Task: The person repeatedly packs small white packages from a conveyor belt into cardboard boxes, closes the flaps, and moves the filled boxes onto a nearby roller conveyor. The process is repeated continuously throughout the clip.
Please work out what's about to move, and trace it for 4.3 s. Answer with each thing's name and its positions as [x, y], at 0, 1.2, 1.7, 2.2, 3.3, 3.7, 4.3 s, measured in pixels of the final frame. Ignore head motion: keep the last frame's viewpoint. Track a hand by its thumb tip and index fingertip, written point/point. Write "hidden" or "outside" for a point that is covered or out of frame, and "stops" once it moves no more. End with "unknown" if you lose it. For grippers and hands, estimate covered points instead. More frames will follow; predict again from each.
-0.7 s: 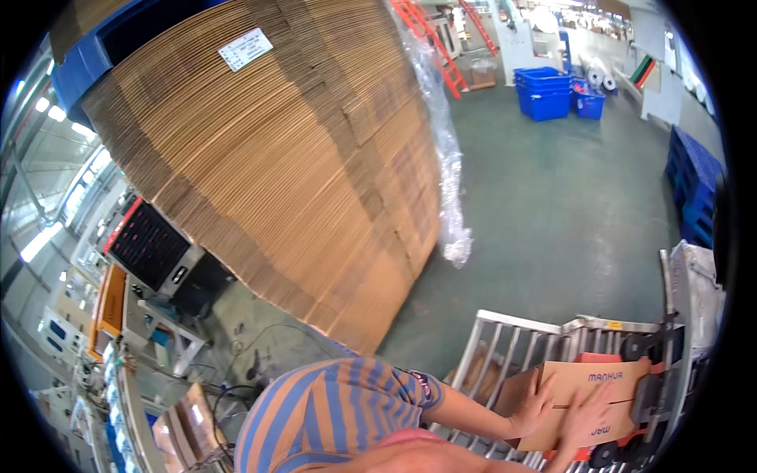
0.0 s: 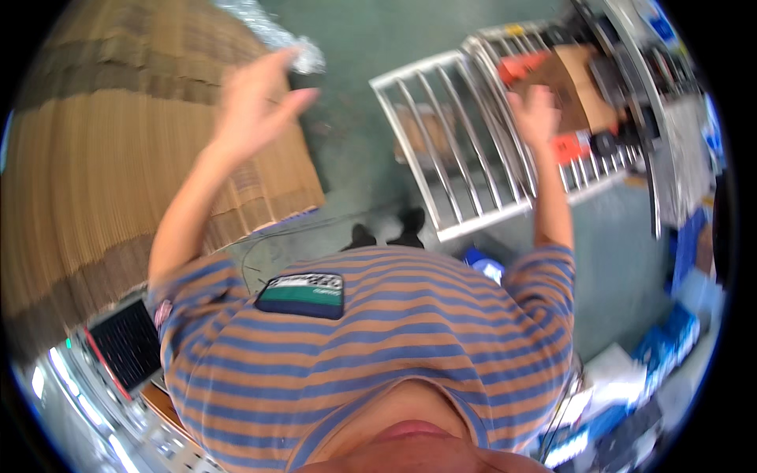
brown cardboard box with printed logo: [568, 90] [408, 123] [408, 123] hidden hidden hidden hidden
left hand: [303, 110]/[294, 60] [103, 240]/[88, 262] [105, 241]/[85, 251] [85, 278]/[60, 298] [123, 259]/[94, 271] unknown

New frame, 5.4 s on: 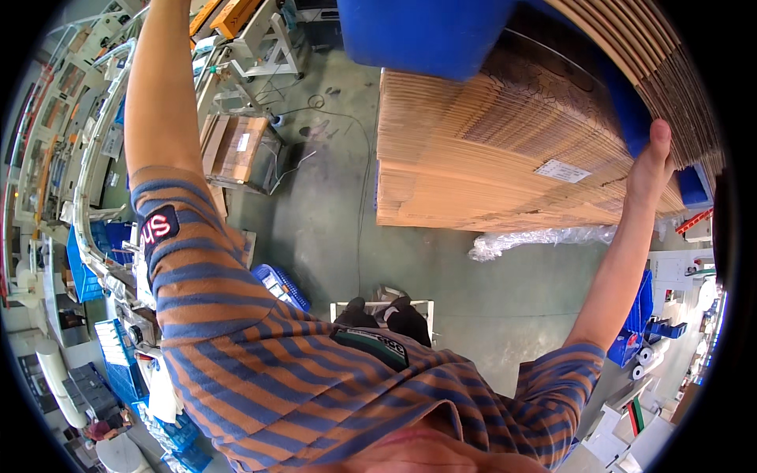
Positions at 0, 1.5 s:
bundle of flattened cardboard boxes: [645, 59] [112, 107]

